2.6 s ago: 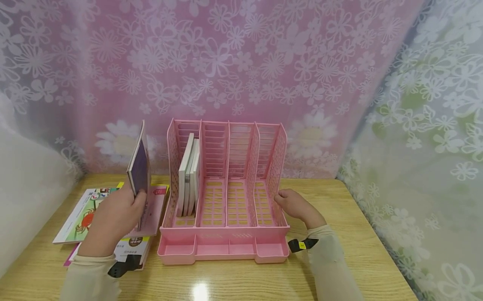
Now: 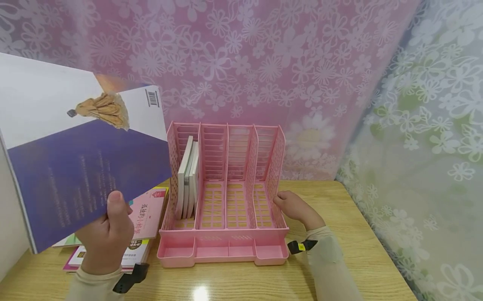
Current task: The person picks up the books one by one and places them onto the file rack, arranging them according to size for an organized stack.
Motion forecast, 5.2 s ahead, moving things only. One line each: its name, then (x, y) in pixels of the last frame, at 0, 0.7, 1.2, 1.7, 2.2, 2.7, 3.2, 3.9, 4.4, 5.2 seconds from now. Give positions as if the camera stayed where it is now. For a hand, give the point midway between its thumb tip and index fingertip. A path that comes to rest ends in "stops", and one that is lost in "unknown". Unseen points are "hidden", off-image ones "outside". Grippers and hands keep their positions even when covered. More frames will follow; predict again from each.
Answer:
purple and white book: (85, 149) (174, 155) (201, 170) (209, 182) (208, 186) (211, 187) (215, 186) (212, 188) (216, 186) (214, 174)
left hand: (119, 184) (180, 185) (198, 200) (205, 206) (207, 206) (201, 224) (215, 223) (204, 224) (221, 200) (216, 189)

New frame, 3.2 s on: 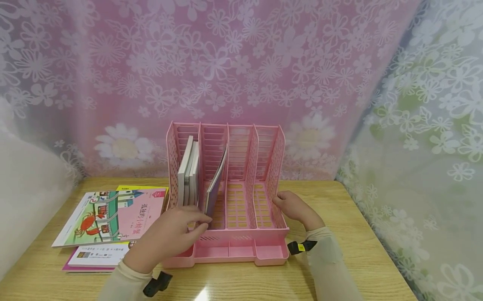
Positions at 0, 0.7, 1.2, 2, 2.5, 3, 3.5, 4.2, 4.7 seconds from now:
purple and white book: (215, 186) (212, 188) (216, 186) (214, 174) (222, 176) (221, 183) stops
left hand: (215, 224) (204, 224) (221, 201) (216, 189) (226, 189) (206, 206) (167, 211) (167, 216) (158, 222)

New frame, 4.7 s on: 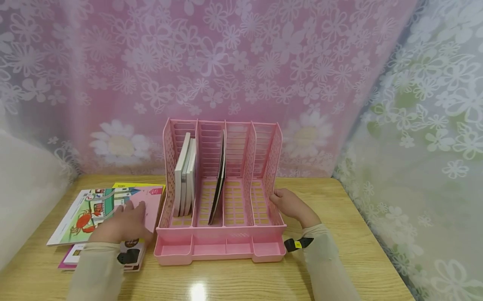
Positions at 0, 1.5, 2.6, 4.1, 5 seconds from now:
pink book with crab cover: (108, 212) (132, 177) (135, 178) (138, 177) (132, 166)
left hand: (155, 220) (136, 190) (128, 184) (140, 179) (133, 175)

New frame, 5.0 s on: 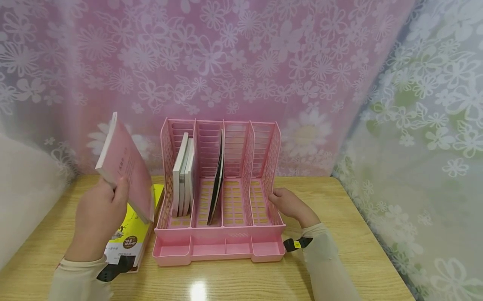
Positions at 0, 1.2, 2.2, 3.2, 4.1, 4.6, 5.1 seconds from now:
pink book with crab cover: (128, 167) (99, 141) (180, 154) (197, 167) (205, 177) (206, 177) (215, 179)
left hand: (130, 175) (105, 164) (179, 182) (200, 194) (203, 205) (206, 191) (213, 201)

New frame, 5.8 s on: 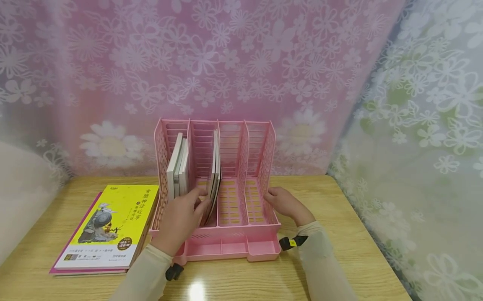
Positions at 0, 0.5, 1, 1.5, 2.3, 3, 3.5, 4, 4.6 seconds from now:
thick yellow book: (111, 225) (111, 225) (111, 225) (111, 225) (111, 225) (107, 217) (106, 219) (99, 217) (99, 215)
magenta book: (76, 233) (76, 233) (76, 233) (76, 233) (76, 233) (76, 233) (73, 233) (69, 221) (112, 240)
left hand: (215, 196) (208, 198) (165, 200) (163, 209) (145, 221) (147, 230) (145, 230) (134, 229) (132, 215)

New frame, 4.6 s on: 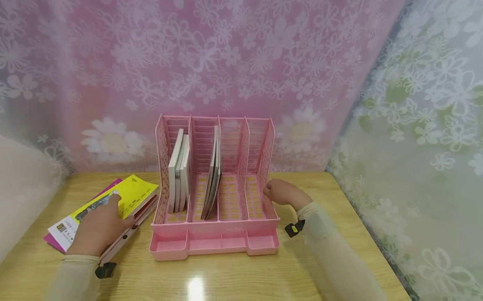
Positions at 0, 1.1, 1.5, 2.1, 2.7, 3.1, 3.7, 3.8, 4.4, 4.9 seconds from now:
thick yellow book: (108, 209) (105, 164) (107, 156) (124, 172) (135, 176) (130, 177) (128, 178) (128, 178) (131, 178) (128, 165)
left hand: (134, 211) (112, 180) (115, 170) (129, 176) (136, 183) (128, 191) (130, 190) (132, 191) (133, 196) (127, 172)

